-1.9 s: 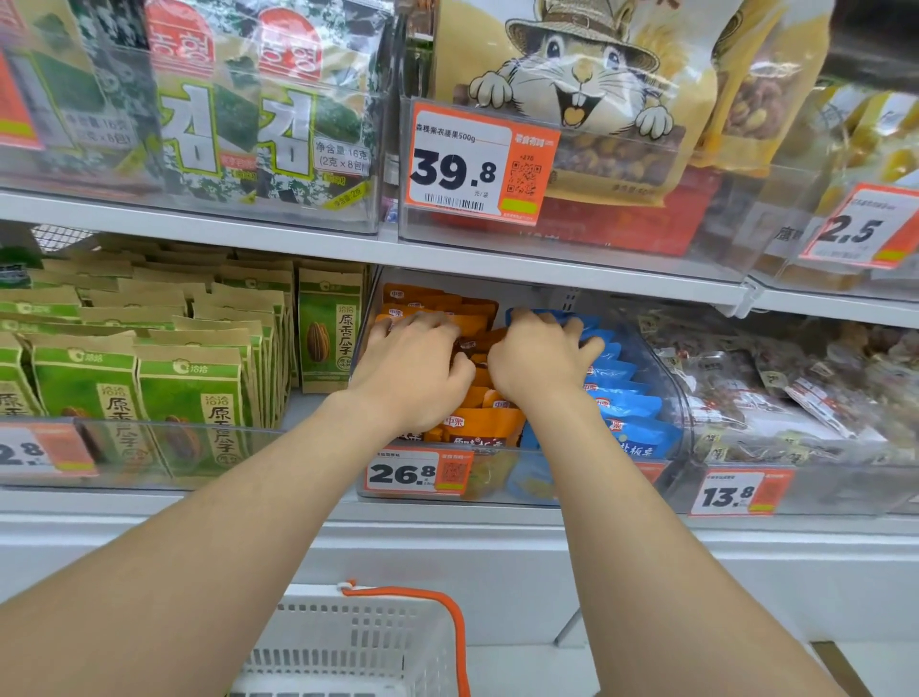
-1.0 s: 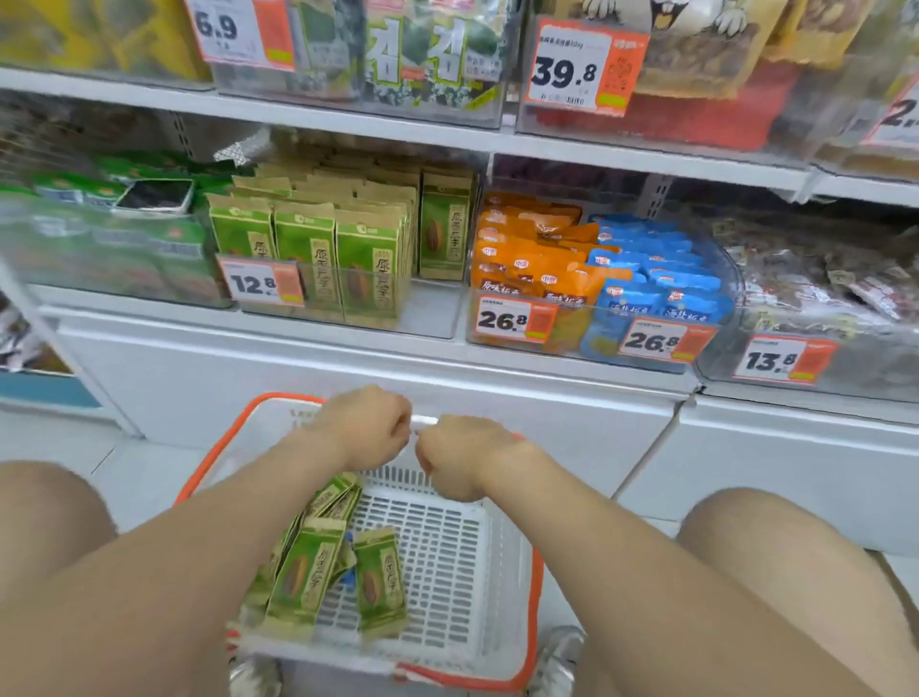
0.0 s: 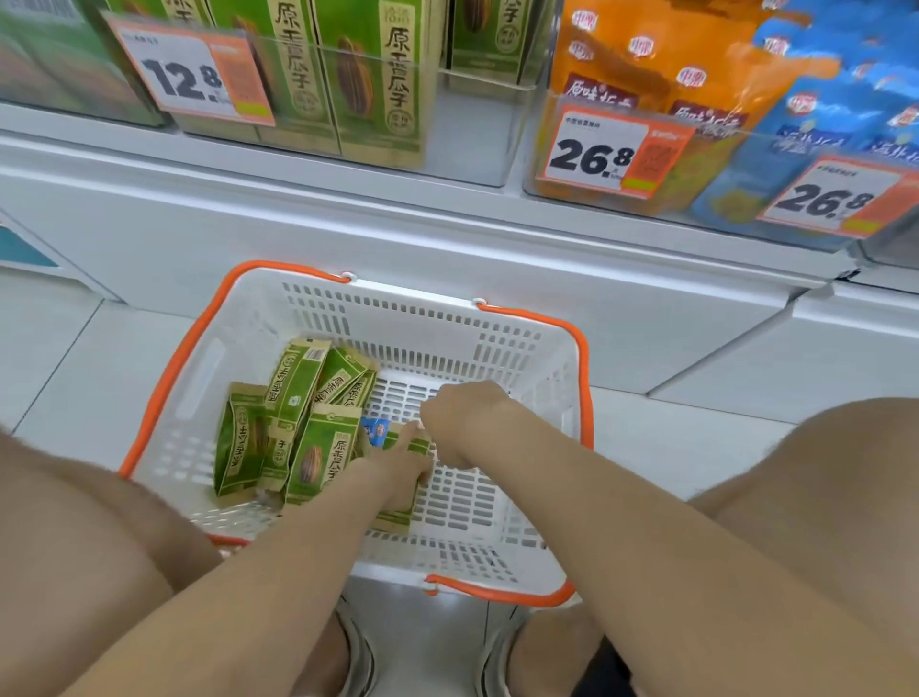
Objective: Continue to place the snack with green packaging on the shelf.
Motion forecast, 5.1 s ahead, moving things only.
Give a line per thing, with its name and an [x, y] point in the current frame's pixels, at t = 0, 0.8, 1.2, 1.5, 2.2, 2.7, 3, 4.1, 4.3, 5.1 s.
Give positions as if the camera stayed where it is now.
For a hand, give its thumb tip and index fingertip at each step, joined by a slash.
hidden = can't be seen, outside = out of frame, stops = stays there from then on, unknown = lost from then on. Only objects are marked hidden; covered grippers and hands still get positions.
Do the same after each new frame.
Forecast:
green sunflower seed packet: [402, 486] [473, 358] [488, 342] [496, 288] outside outside outside outside outside [468, 90]
left hand: [395, 486]/[423, 473] [504, 358]/[443, 282] [442, 279]/[453, 270] [444, 239]/[450, 224] [433, 19]/outside [437, 29]/outside [431, 30]/outside [434, 32]/outside [436, 36]/outside [304, 305]/[312, 299]
right hand: [458, 434]/[452, 434] [476, 303]/[490, 290] [509, 284]/[496, 252] [501, 232]/[486, 201] outside outside outside [491, 82]/[471, 2] [483, 79]/[471, 3] [347, 247]/[354, 247]

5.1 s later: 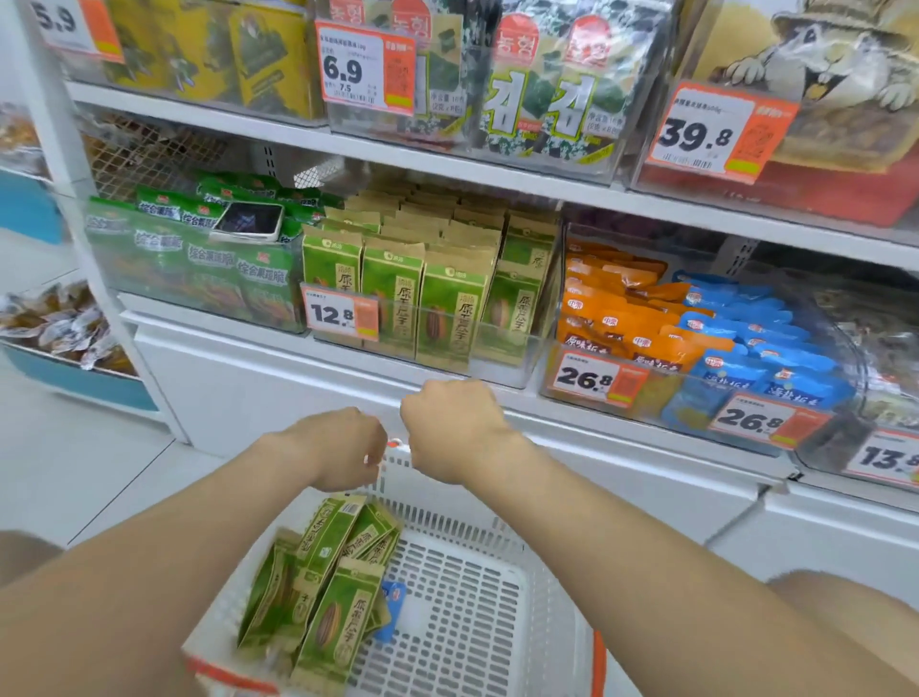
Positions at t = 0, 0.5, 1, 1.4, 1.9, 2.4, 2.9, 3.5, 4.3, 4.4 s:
green sunflower seed packet: [339, 621] [339, 621] [340, 636] [400, 605] [455, 427] [535, 256] [508, 312] [511, 307] [505, 287] [505, 286]
left hand: [373, 464]/[376, 459] [297, 585]/[322, 571] [345, 586]/[364, 574] [417, 544]/[413, 555] [433, 392]/[433, 422] [469, 266]/[484, 248] [469, 305]/[476, 255] [462, 311]/[474, 252] stops
right hand: [421, 427]/[428, 428] [421, 544]/[406, 546] [434, 561]/[436, 566] [427, 581]/[424, 554] [460, 423]/[473, 384] [550, 248]/[550, 195] [514, 294]/[510, 260] [525, 302]/[531, 278] [529, 293]/[539, 229] [527, 294]/[540, 245]

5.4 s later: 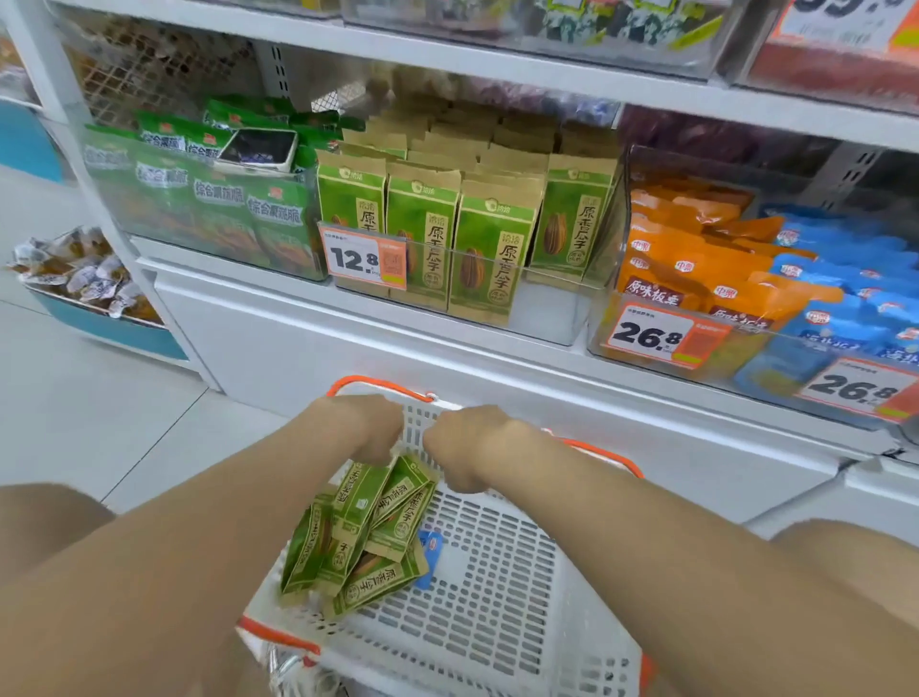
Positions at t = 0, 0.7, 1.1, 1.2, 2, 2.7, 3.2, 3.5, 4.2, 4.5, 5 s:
green sunflower seed packet: [350, 520] [362, 505] [398, 471] [416, 477] [542, 299] [569, 271] [635, 170] [612, 171] [564, 228] [562, 221] [573, 223]
left hand: [385, 454]/[377, 452] [377, 480]/[389, 453] [404, 457]/[400, 436] [410, 458]/[417, 432] [529, 187]/[496, 182] [557, 184]/[541, 242] [514, 213]/[517, 191] [520, 235]/[527, 175] [528, 245]/[530, 180] [523, 246]/[527, 177] [439, 373]/[442, 358]
right hand: [458, 451]/[456, 460] [451, 459]/[446, 464] [465, 441]/[463, 447] [474, 429]/[468, 426] [545, 328]/[548, 310] [620, 196]/[622, 188] [681, 129]/[695, 102] [650, 131]/[659, 110] [592, 214]/[609, 158] [591, 243]/[585, 229] [497, 420]/[480, 411]

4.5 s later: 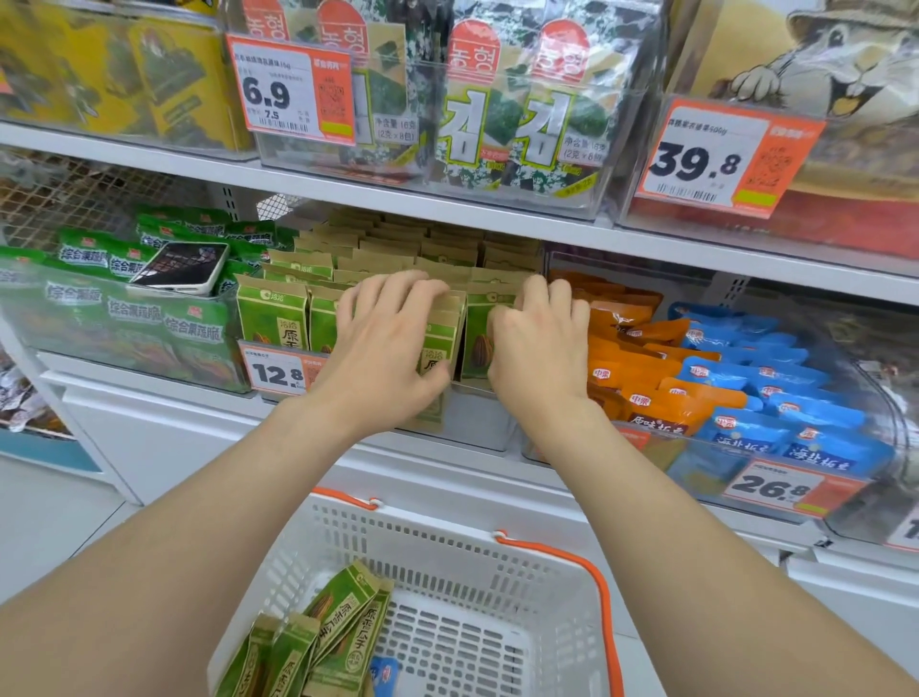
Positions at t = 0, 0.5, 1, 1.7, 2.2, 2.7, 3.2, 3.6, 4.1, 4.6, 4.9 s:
green sunflower seed packet: [485, 331] [499, 360] stops
green sunflower seed packet: [339, 604] [339, 604] [339, 604] [346, 607] [394, 614] [460, 600] [464, 551] [502, 501] [501, 470] [532, 299] [501, 316]
left hand: [444, 363]/[444, 298] [367, 492]/[372, 473] [311, 623]/[326, 618] [346, 608]/[368, 586] [392, 583]/[403, 555] [471, 526]/[477, 537] [473, 455]/[501, 483] [534, 509]/[540, 492] [538, 526]/[522, 464] [482, 388]/[452, 312] [464, 368]/[449, 280]
right hand: [513, 353]/[506, 339] [425, 550]/[409, 537] [408, 614]/[389, 611] [422, 579]/[408, 582] [454, 564]/[426, 548] [504, 556]/[507, 544] [501, 493]/[491, 454] [515, 411]/[523, 449] [515, 378]/[537, 384] [581, 295]/[587, 276] [533, 298]/[529, 280]

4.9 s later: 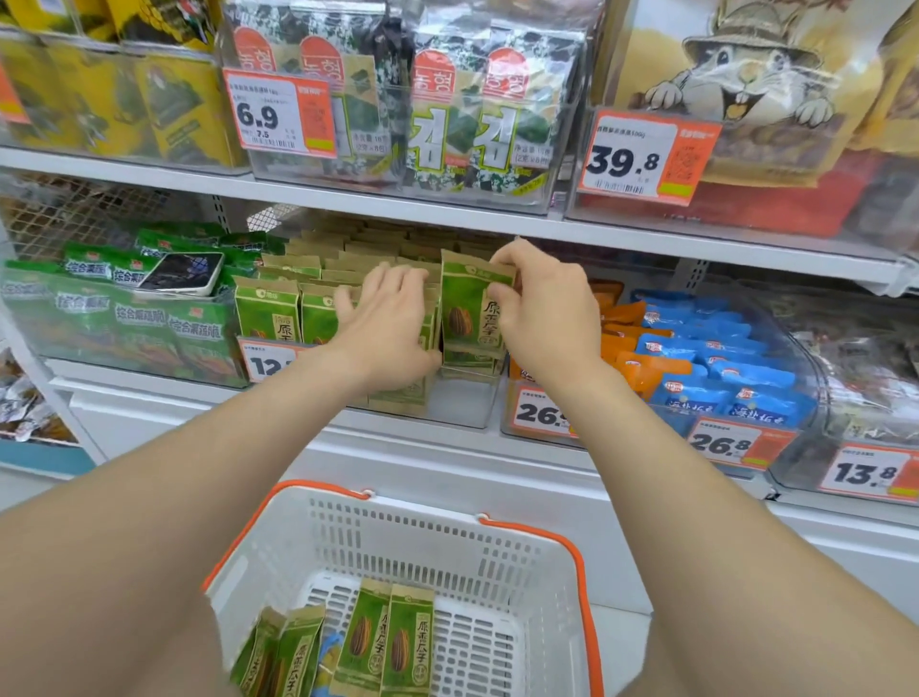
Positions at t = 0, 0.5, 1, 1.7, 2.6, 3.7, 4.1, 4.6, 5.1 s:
green sunflower seed packet: [474, 305] [467, 333] stops
green sunflower seed packet: [409, 641] [409, 641] [409, 641] [409, 641] [409, 641] [431, 684] [445, 685] [450, 613] [461, 486]
left hand: [442, 350]/[425, 273] [442, 342]/[424, 291] [437, 343]/[447, 287] [416, 353]/[422, 311] [378, 602]/[375, 608] [439, 679]/[437, 647] [444, 654]/[436, 627] [447, 577]/[456, 574] [448, 450]/[465, 444]
right hand: [497, 284]/[492, 268] [485, 314]/[485, 294] [461, 316]/[491, 303] [466, 371]/[464, 362] [455, 601]/[448, 604] [473, 583]/[467, 583] [490, 576]/[482, 577] [503, 530]/[503, 532] [480, 478]/[482, 471]

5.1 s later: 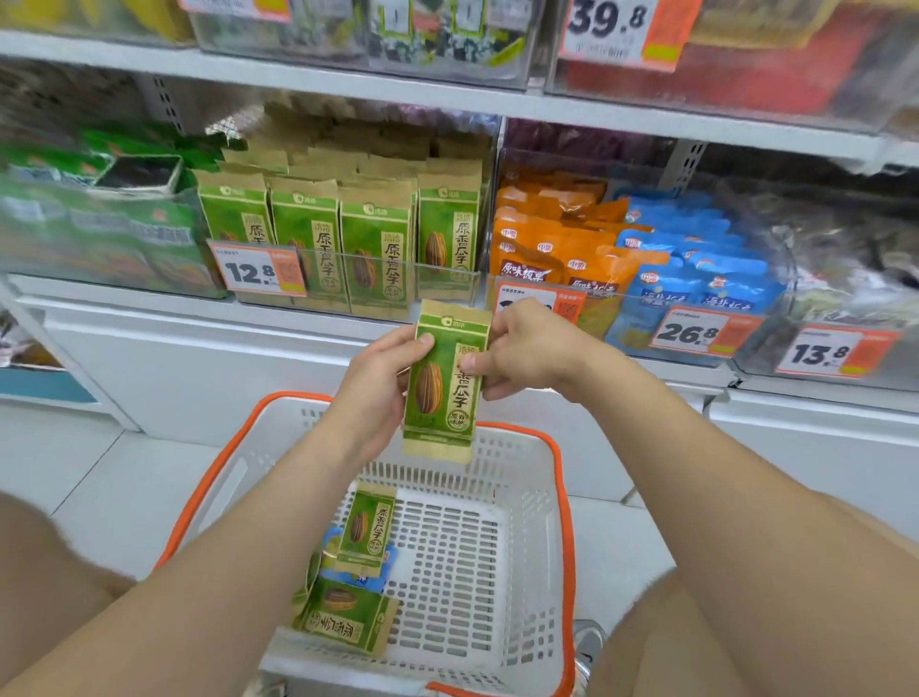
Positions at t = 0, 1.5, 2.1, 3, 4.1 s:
green sunflower seed packet: [445, 382] [439, 229] [435, 245] stops
green sunflower seed packet: [366, 529] [366, 529] [366, 529] [366, 529] [408, 495]
left hand: [430, 343]/[446, 339] [416, 239]/[403, 182] [372, 254]/[375, 247] [346, 585]/[350, 576] [420, 520]/[417, 506]
right hand: [462, 367]/[463, 363] [447, 234]/[451, 200] [443, 242]/[437, 218] [435, 530]/[423, 539] [466, 472]/[462, 477]

